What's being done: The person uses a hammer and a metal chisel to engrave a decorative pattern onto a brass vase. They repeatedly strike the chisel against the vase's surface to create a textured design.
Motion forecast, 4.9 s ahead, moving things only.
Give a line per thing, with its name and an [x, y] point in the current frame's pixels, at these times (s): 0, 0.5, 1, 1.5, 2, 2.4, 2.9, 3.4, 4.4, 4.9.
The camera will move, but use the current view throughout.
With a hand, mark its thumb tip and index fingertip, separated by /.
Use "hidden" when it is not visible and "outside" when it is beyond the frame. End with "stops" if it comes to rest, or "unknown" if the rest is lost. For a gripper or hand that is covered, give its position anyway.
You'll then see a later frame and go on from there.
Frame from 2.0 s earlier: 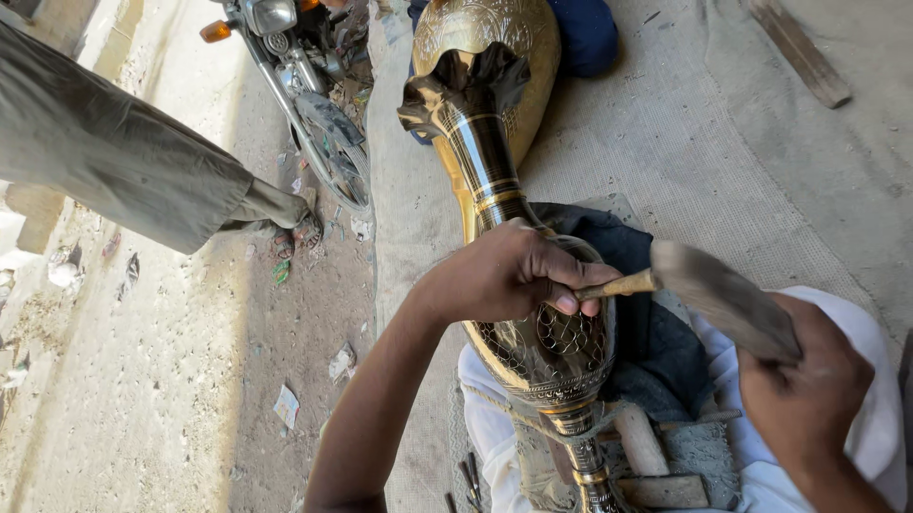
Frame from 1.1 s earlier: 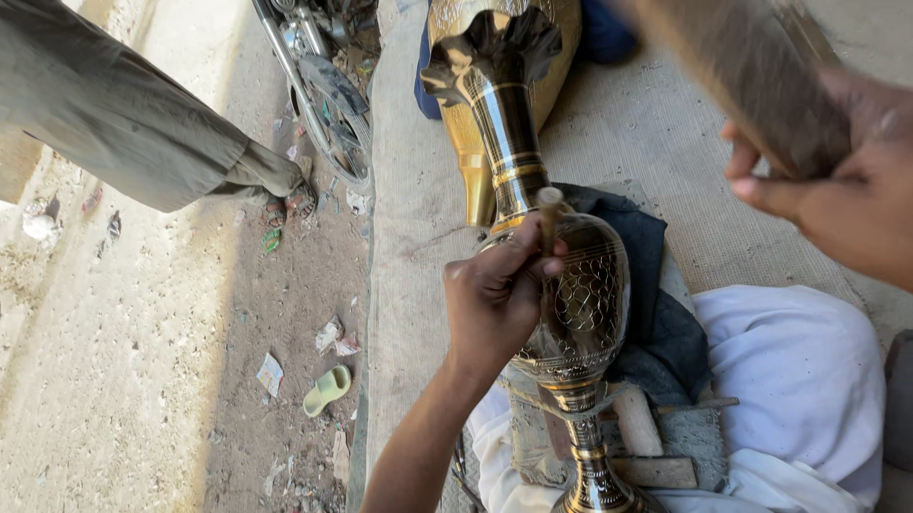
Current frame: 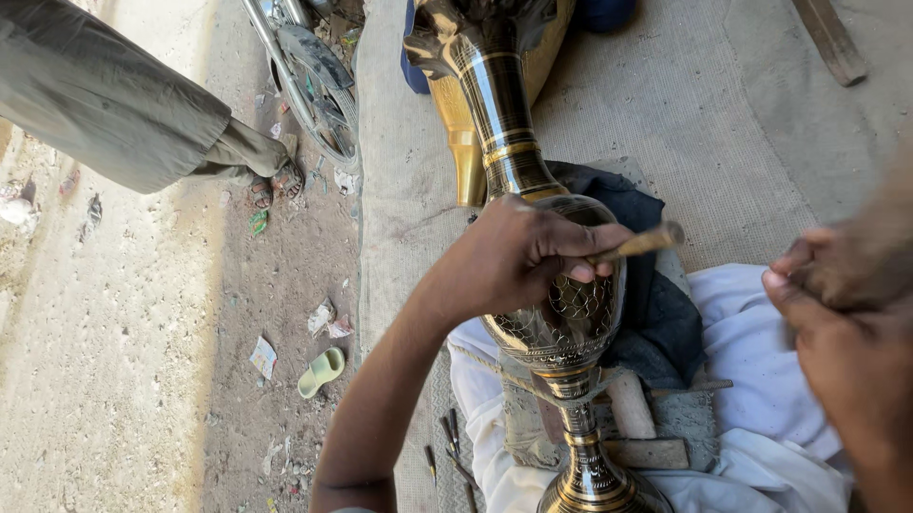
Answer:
small metal chisel: [632, 247] [619, 262] [551, 219] [502, 244] [574, 223] [631, 270] [597, 252] [517, 243] [598, 259] [613, 287]
wooden stick mallet: [877, 242] [745, 267] [680, 97] [617, 157] [765, 100] [869, 311] [754, 240] [655, 76] [695, 232] [886, 294]
left hand: [584, 263]/[626, 227] [573, 273]/[626, 238] [549, 245]/[558, 208] [535, 262]/[516, 228] [564, 256]/[576, 210] [573, 284]/[626, 264] [564, 268]/[598, 244] [534, 263]/[529, 227] [554, 281]/[597, 246] [555, 289]/[604, 292]
right hand: [772, 271]/[804, 237] [777, 300]/[794, 273] [743, 169]/[735, 122] [776, 180]/[707, 126] [735, 222]/[733, 155] [777, 300]/[806, 281] [815, 278]/[822, 274] [692, 132]/[676, 105] [787, 261]/[775, 226] [780, 323]/[794, 321]

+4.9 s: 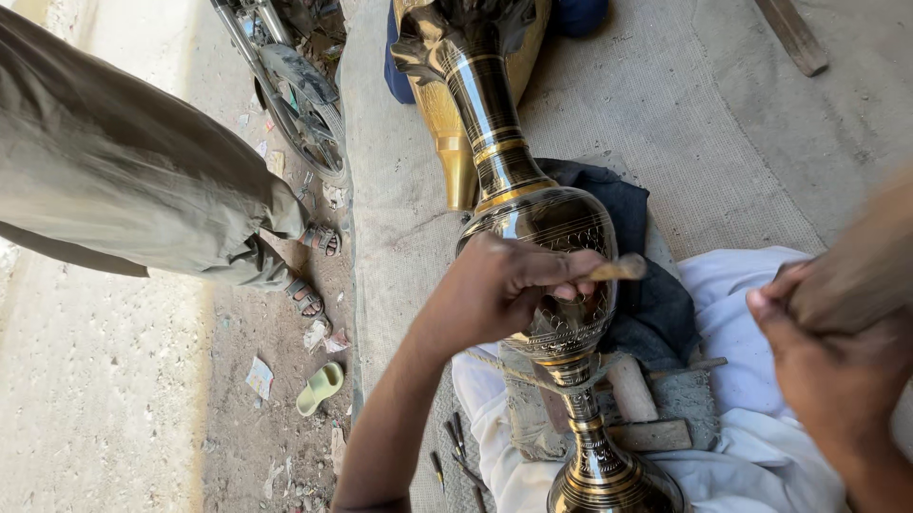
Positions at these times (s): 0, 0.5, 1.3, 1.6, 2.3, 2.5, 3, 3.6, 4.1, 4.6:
small metal chisel: [606, 272] [507, 262] [520, 243] [520, 250] [595, 275] [524, 266] [489, 299] [534, 263] [622, 297] [519, 293]
wooden stick mallet: [863, 264] [597, 158] [619, 152] [648, 121] [780, 216] [646, 201] [499, 203] [669, 139] [731, 307] [578, 225]
left hand: [551, 279]/[599, 278] [528, 272]/[516, 239] [538, 270]/[517, 235] [534, 271]/[527, 234] [540, 291]/[585, 264] [533, 281]/[535, 250] [520, 297]/[502, 273] [540, 282]/[544, 247] [553, 306]/[619, 275] [527, 301]/[519, 268]
right hand: [767, 300]/[781, 297] [739, 157]/[665, 121] [773, 157]/[704, 122] [742, 174]/[732, 144] [785, 267]/[803, 259] [735, 191]/[744, 176] [724, 199]/[677, 164] [768, 191]/[708, 151] [777, 320]/[778, 300] [759, 227]/[680, 158]

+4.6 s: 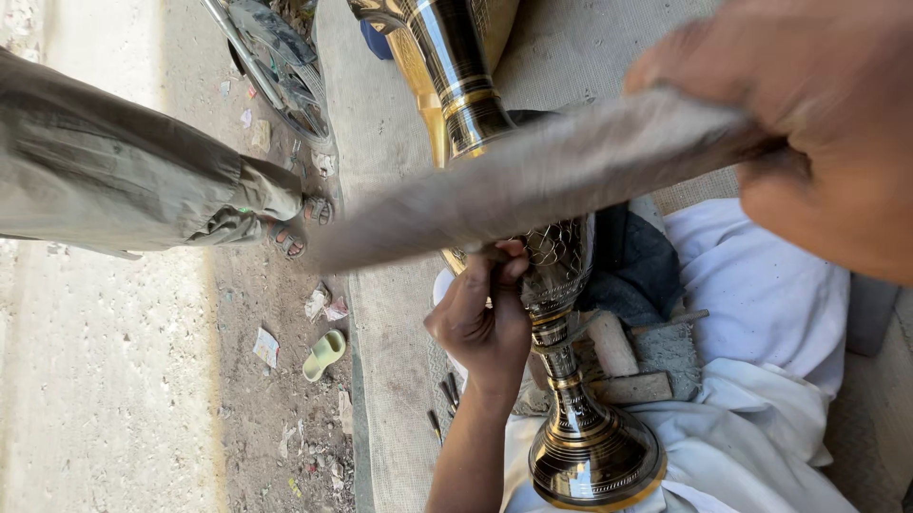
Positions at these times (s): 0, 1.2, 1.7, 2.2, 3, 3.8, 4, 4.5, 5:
small metal chisel: [492, 254] [490, 244] [570, 230] [606, 255] [360, 217] [551, 222] [539, 233] [487, 287] [507, 286]
wooden stick mallet: [549, 178] [551, 63] [670, 200] [717, 272] hidden [664, 127] [620, 167] [507, 215] [574, 215]
left hand: [503, 261]/[490, 228] [509, 249]/[483, 224] [539, 250]/[568, 215] [534, 272]/[595, 249] [414, 245]/[383, 200] [527, 255]/[541, 202] [525, 247]/[542, 219] [506, 274]/[484, 271] [508, 262]/[488, 243]
right hand: [740, 171]/[654, 98] [667, 142]/[646, 73] [764, 218]/[760, 172] [736, 289]/[752, 272] outside [706, 218]/[710, 159] [748, 177]/[708, 111] [748, 200]/[674, 127] [732, 169]/[657, 117]

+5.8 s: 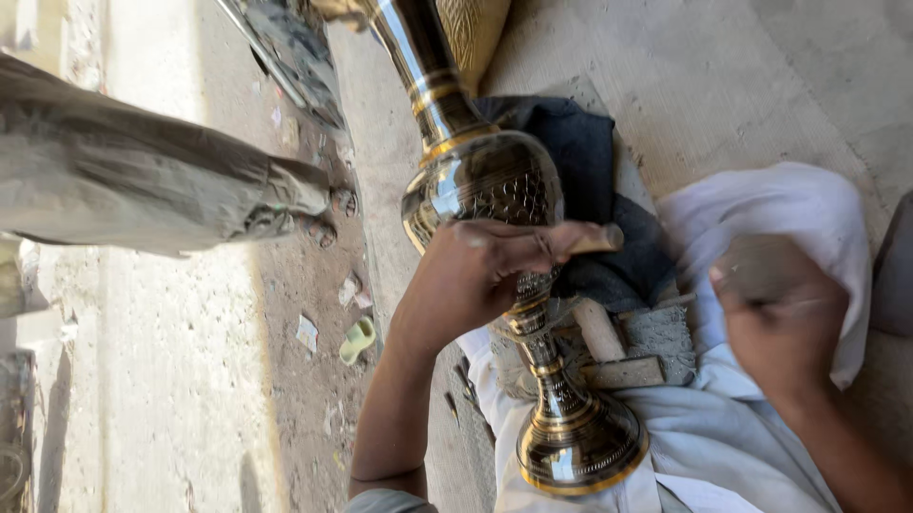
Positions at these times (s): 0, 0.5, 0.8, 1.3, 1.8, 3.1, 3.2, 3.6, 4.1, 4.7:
small metal chisel: [588, 242] [482, 239] [480, 256] [566, 257] [519, 233] [361, 220] [361, 223] [458, 235] [464, 242] [441, 243]
wooden stick mallet: [763, 268] [625, 214] [582, 192] [854, 249] [648, 239] [564, 89] [535, 79] [609, 132] [488, 147] [369, 100]
left hand: [512, 270]/[563, 245] [490, 253]/[483, 227] [493, 250]/[484, 235] [511, 279]/[568, 241] [501, 252]/[519, 207] [385, 222]/[349, 205] [388, 223]/[350, 204] [491, 239]/[440, 207] [488, 239]/[444, 215] [484, 238]/[411, 229]
right hand: [719, 276]/[732, 252] [712, 241]/[700, 199] [709, 179]/[676, 127] [734, 273]/[756, 256] [711, 288]/[708, 237] [551, 190]/[572, 172] [553, 173]/[571, 161] [686, 186]/[684, 113] [638, 91]/[535, 65] [598, 72]/[488, 50]

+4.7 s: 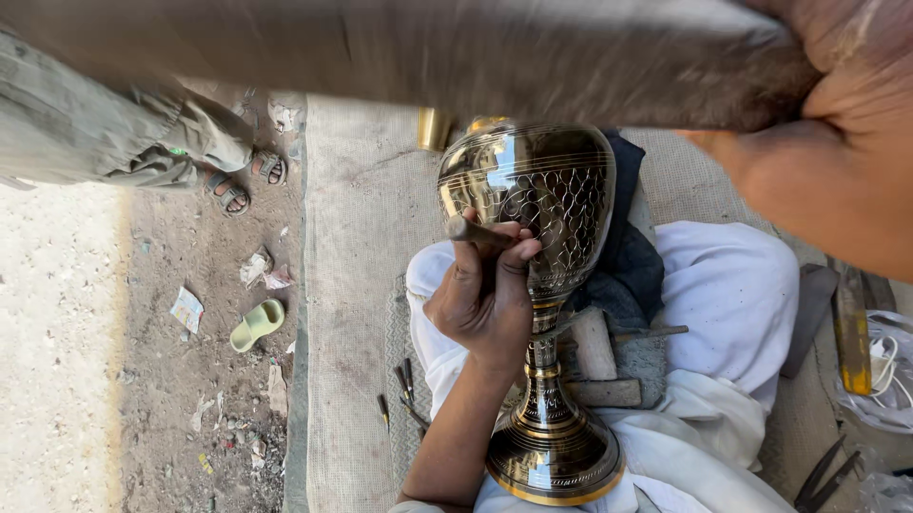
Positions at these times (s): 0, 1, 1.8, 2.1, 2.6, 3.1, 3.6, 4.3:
small metal chisel: [482, 235] [633, 262] [532, 216] [628, 237] [630, 286] [637, 249] [621, 244] [522, 202]
wooden stick mallet: [471, 57] [838, 335] [803, 126] [717, 243] [791, 370] [772, 256] [783, 280] [640, 141]
left hand: [521, 238]/[464, 214] [532, 270]/[584, 267] [543, 227]/[543, 193] [556, 249]/[617, 228] [554, 265]/[606, 277] [555, 252]/[621, 251] [561, 246]/[610, 237] [531, 212]/[534, 172]
right hand: [734, 102]/[642, 47] [735, 296]/[760, 304] [737, 166]/[752, 121] [747, 272]/[767, 233] [697, 303]/[724, 299] [686, 287]/[727, 261] [693, 286]/[724, 270] [781, 138]/[743, 69]

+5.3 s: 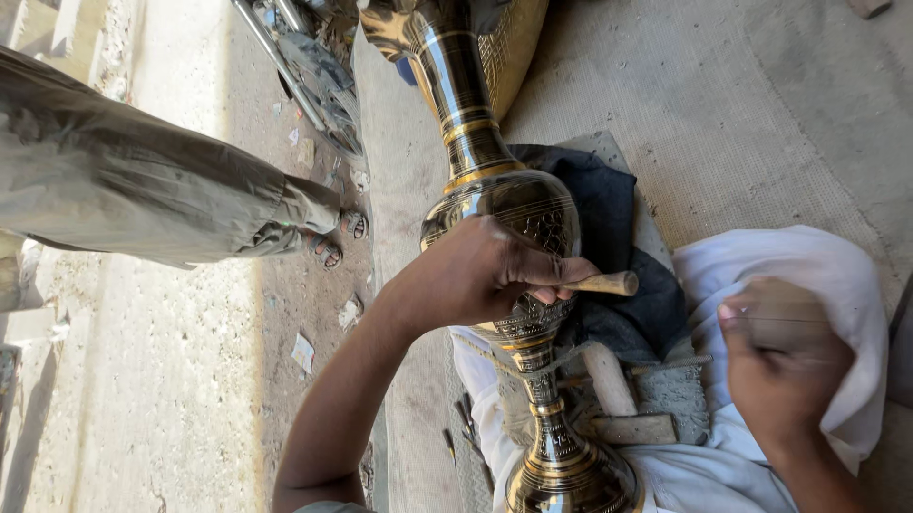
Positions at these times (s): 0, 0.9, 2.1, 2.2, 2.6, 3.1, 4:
small metal chisel: [596, 284] [602, 258] [601, 239] [603, 229] [481, 219] [516, 269] [485, 321]
wooden stick mallet: [792, 313] [790, 265] [817, 234] [717, 245] [766, 226] [660, 239] [524, 256]
left hand: [536, 289]/[592, 266] [548, 264]/[598, 250] [539, 249]/[599, 227] [535, 249]/[597, 218] [492, 245]/[481, 194] [518, 288]/[507, 248] [494, 301]/[474, 282]
right hand: [729, 313]/[758, 286] [713, 298]/[739, 283] [722, 288]/[746, 257] [734, 290]/[759, 253] [741, 296]/[783, 253] [725, 288]/[736, 229] [696, 236]/[585, 181]

